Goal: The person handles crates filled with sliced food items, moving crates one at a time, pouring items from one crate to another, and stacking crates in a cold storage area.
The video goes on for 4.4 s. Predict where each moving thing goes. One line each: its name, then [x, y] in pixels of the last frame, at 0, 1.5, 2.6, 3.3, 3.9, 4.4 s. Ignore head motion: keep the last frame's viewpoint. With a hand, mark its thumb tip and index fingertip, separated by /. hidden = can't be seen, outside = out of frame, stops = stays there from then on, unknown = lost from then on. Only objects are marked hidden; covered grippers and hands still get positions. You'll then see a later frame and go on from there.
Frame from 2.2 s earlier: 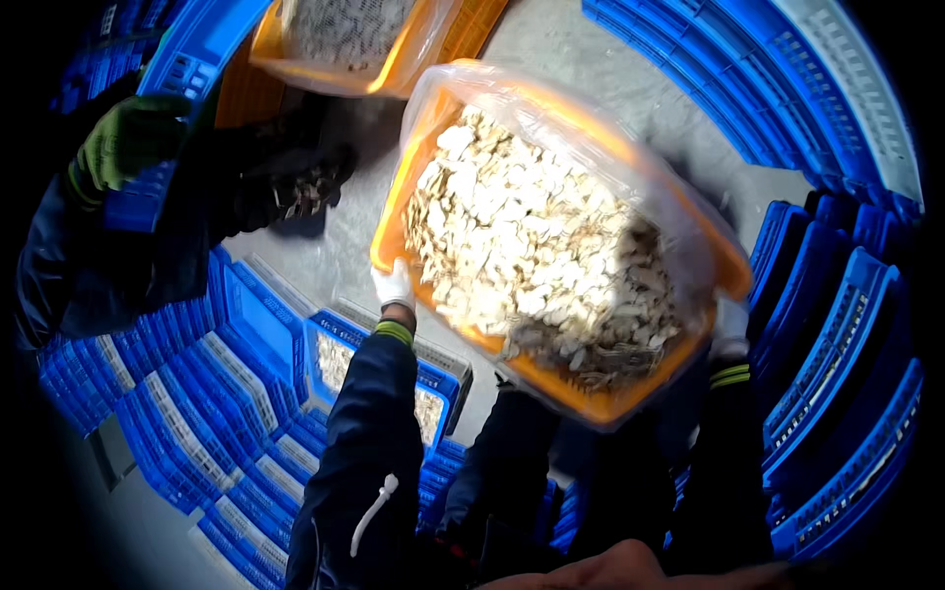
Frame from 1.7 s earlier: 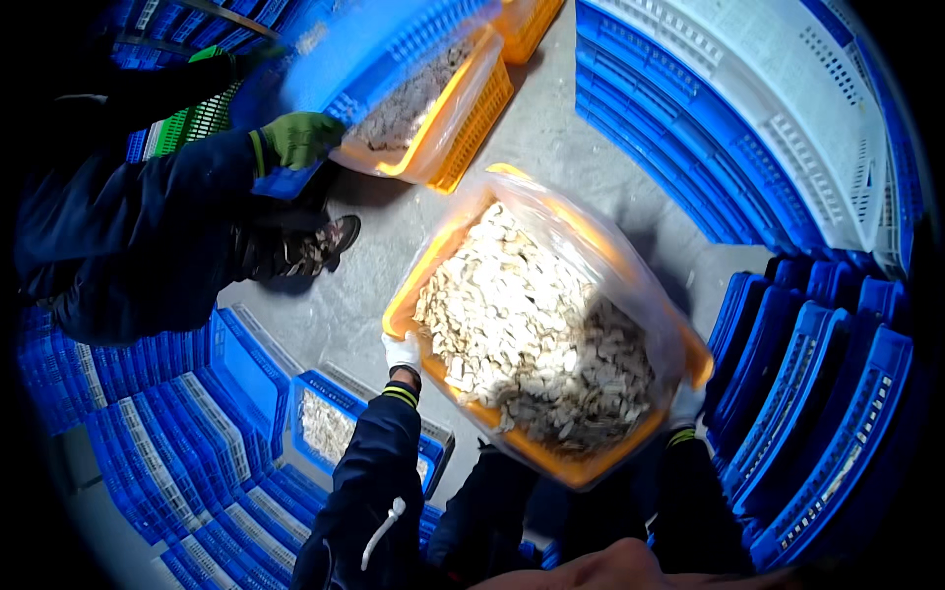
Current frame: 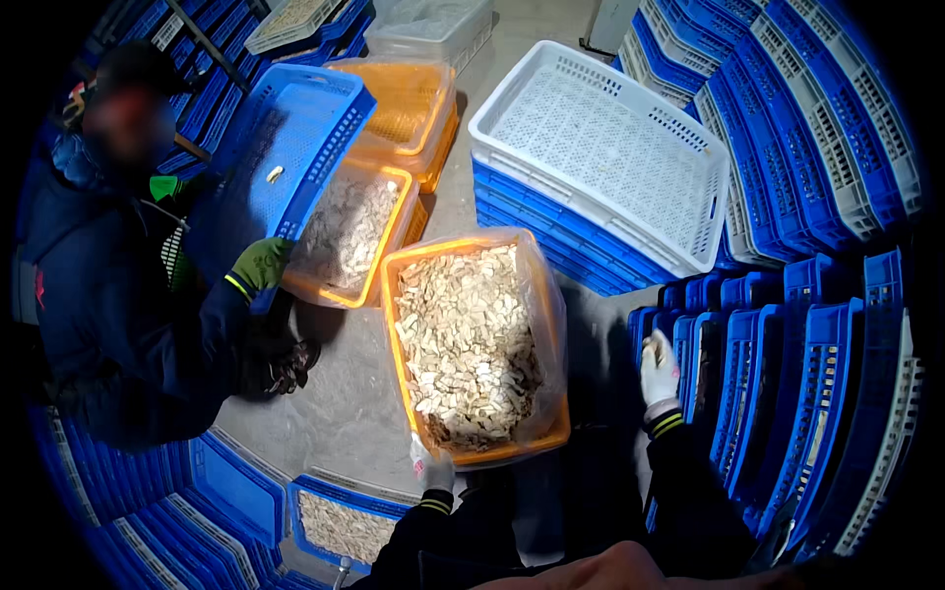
orange plastic-lined crate full of slices: [472, 348] [479, 303] stops
empty white perforated tray: [602, 155] [603, 165] [605, 164] [603, 175] [609, 173] [605, 166]
left hand: [445, 449]/[415, 431] [562, 241]/[527, 215] [589, 176]/[575, 145] [605, 182]/[591, 156] [596, 190]/[584, 161] [589, 188]/[593, 172]
right hand: [651, 346]/[654, 333] [714, 181]/[699, 170] [713, 194]/[702, 192] [695, 192]/[692, 191] [692, 199]/[705, 194] [685, 208]/[694, 199]

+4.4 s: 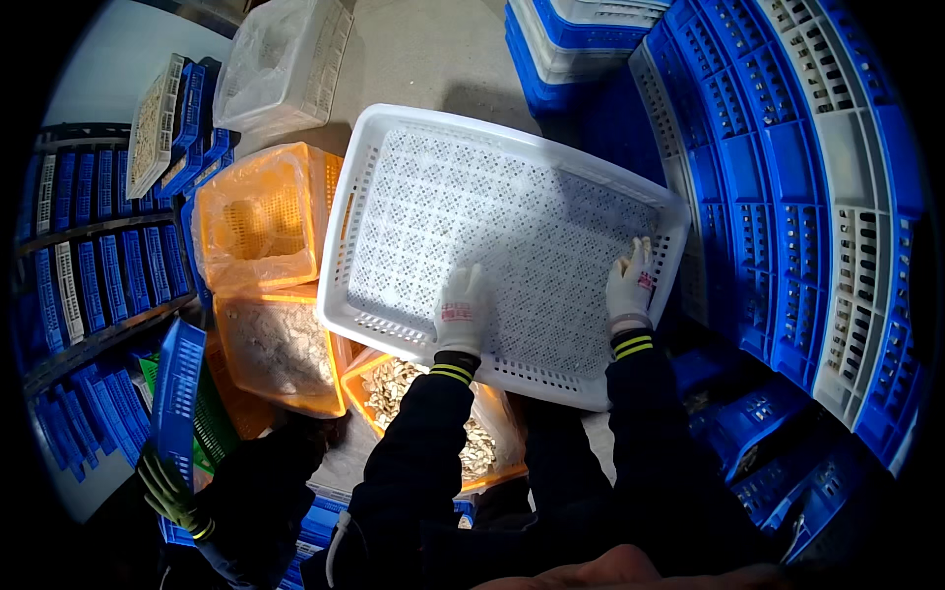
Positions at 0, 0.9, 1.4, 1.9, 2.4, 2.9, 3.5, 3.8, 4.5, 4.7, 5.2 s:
orange plastic-lined crate full of slices: [425, 420] [425, 420] [425, 420] [425, 420] [425, 420] [425, 420] [425, 420] [453, 399] [435, 394] [409, 382] [413, 369]
empty white perforated tray: [496, 254] [486, 252] [490, 249] [470, 261] [478, 256] [508, 239] [541, 230] [539, 242] stops
left hand: [481, 294]/[481, 270] [458, 280]/[455, 278] [455, 284]/[454, 278] [437, 333]/[427, 310] [487, 361]/[448, 355] [447, 311]/[431, 296] [427, 294]/[384, 279] [451, 471]/[451, 477] [415, 463]/[419, 457] [386, 455]/[388, 449] [400, 452]/[395, 454]
right hand: [622, 256]/[637, 236] [653, 216]/[650, 219] [648, 213]/[648, 216] [521, 345]/[514, 321] [637, 187]/[644, 153] [664, 263]/[686, 238] [670, 334]/[676, 323] [538, 388]/[546, 374] [497, 391]/[507, 392] [471, 388]/[482, 390] [471, 386]/[480, 380]

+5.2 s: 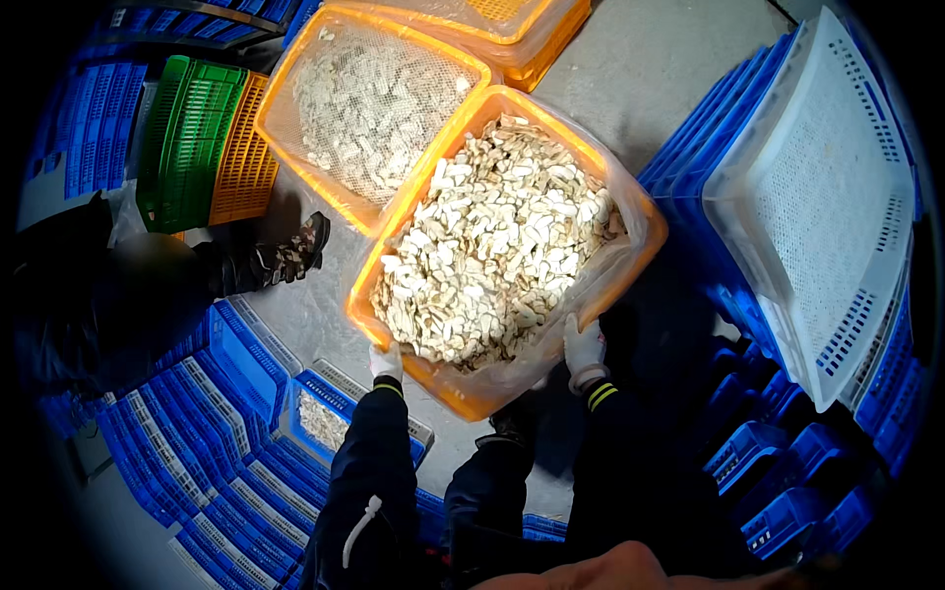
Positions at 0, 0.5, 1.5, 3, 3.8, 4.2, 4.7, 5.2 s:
orange plastic-lined crate full of slices: [502, 251] [503, 260] [502, 263] [491, 255] [464, 236] [465, 235] [470, 240] [500, 262]
left hand: [396, 343]/[384, 342] [399, 354]/[392, 345] [406, 354]/[400, 350] [381, 353]/[377, 347] [382, 342]/[381, 339] [373, 342]/[377, 342] [385, 333]/[385, 331] [399, 330]/[407, 329]
right hand: [571, 318]/[579, 318] [570, 319]/[582, 323] [621, 365]/[625, 356] [639, 268]/[648, 260] [594, 393]/[594, 379] [608, 398]/[617, 401] [600, 386]/[616, 375] [480, 414]/[479, 409]

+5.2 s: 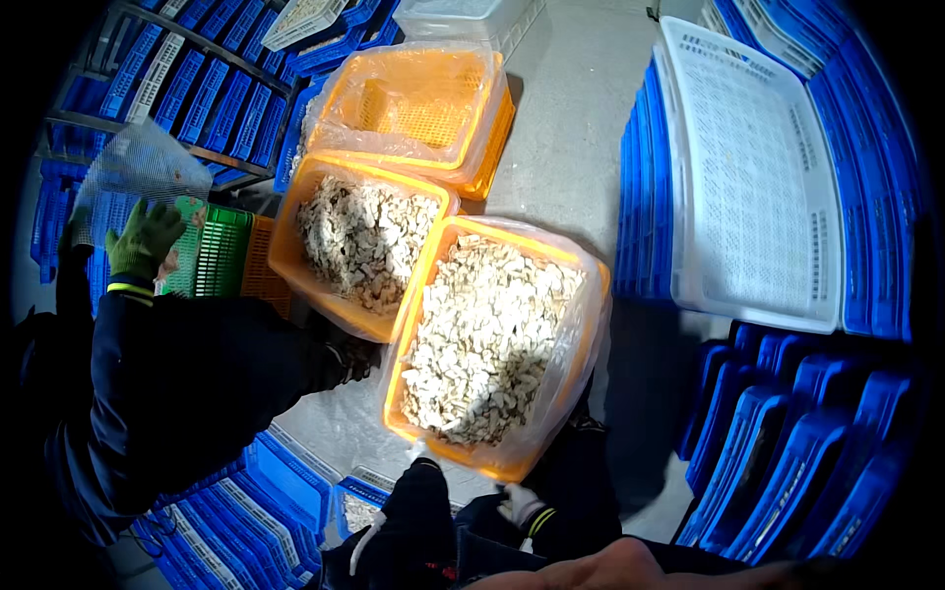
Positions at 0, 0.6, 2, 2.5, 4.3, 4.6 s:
orange plastic-lined crate full of slices: [495, 342] [511, 336] [592, 26] stops
empty orange plastic-lined crate: [413, 115] [413, 115] [410, 118] [470, 77] [528, 300] [504, 373]
left hand: [424, 424]/[431, 423] [430, 427]/[434, 424] [471, 163]/[457, 158] [535, 97]/[515, 107] [414, 414]/[420, 398] [412, 461]/[414, 459]
right hand: [511, 475]/[510, 472] [527, 463]/[518, 460] [612, 348]/[603, 347] [592, 274]/[593, 274] [601, 448]/[595, 446] [577, 496]/[570, 497]

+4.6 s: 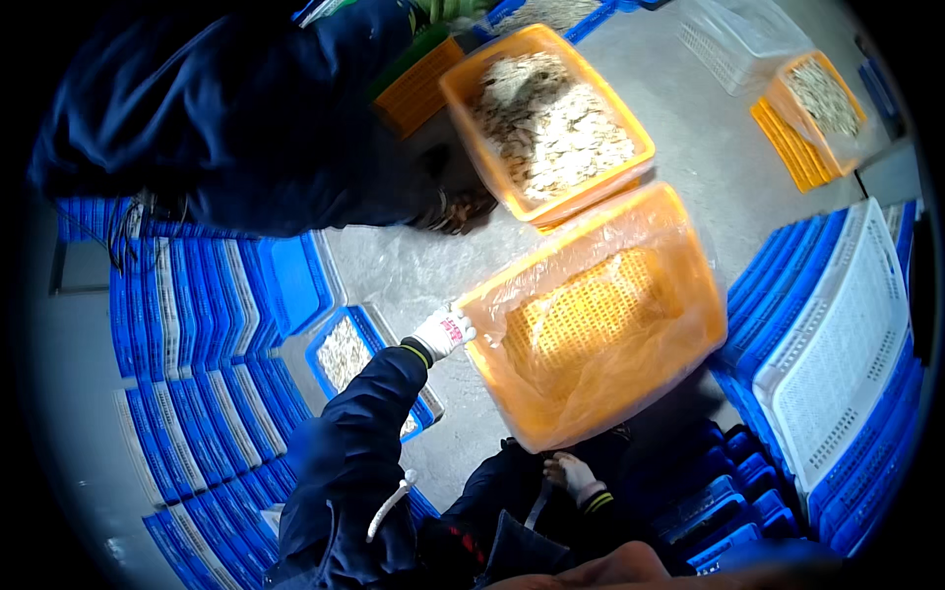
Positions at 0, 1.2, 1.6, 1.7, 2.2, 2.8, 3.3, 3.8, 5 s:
blue tray of slices: [357, 369] [357, 369] [361, 400] [364, 402] [394, 416] [428, 435] [444, 464] [474, 497] [458, 481]
left hand: [462, 335]/[465, 335] [436, 471]/[433, 467] [417, 475]/[408, 477] [407, 472]/[398, 475] [406, 446]/[398, 448] [388, 444]/[382, 443] [406, 463]/[400, 462] [432, 490]/[426, 488] [443, 494]/[435, 495]
right hand: [559, 457]/[551, 455] [446, 448]/[454, 433] [443, 414]/[446, 423] [453, 415]/[455, 424] [514, 435]/[518, 433] [534, 409]/[546, 412] [565, 428]/[568, 429] [597, 453]/[607, 449] [552, 423]/[557, 418]

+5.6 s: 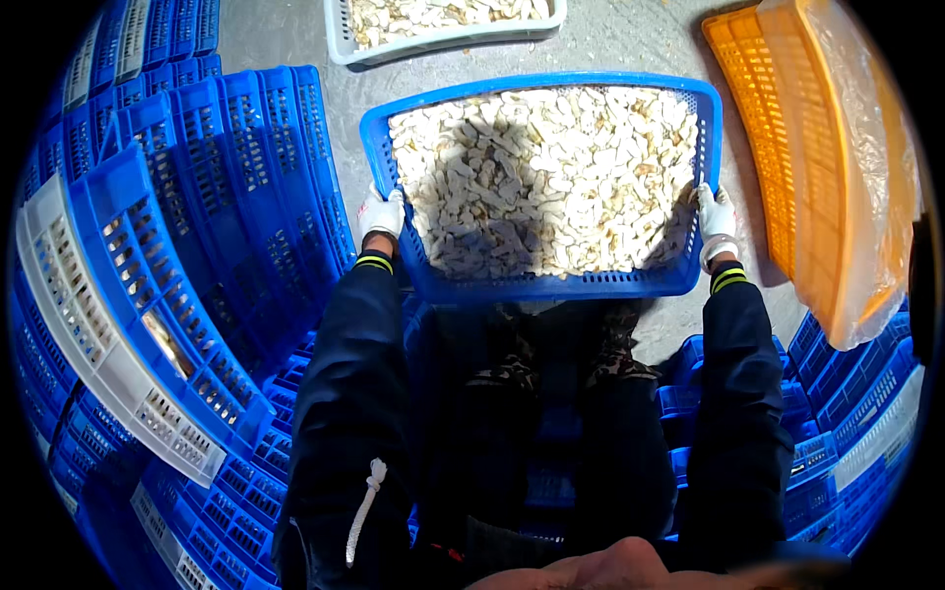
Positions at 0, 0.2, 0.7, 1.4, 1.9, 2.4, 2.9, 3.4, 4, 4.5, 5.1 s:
blue tray of slices: [543, 184] [546, 186] [536, 184] [534, 179] [545, 183] [542, 189] [543, 183] [534, 188] [548, 189] [552, 195] [689, 428]
left hand: [395, 189]/[381, 182] [405, 193]/[384, 183] [393, 206]/[369, 203] [389, 209]/[374, 203] [399, 216]/[383, 204] [396, 218]/[392, 215] [391, 220]/[378, 213] [398, 220]/[395, 218] [408, 210]/[404, 209] [399, 228]/[397, 222] [252, 509]/[258, 501]
right hand: [703, 184]/[698, 183] [706, 181]/[712, 177] [695, 185]/[712, 178] [697, 176]/[712, 174] [697, 188]/[709, 183] [702, 189]/[714, 183] [697, 191]/[704, 182] [695, 181]/[700, 178] [698, 178]/[710, 177] [720, 188]/[729, 180] [835, 338]/[830, 323]

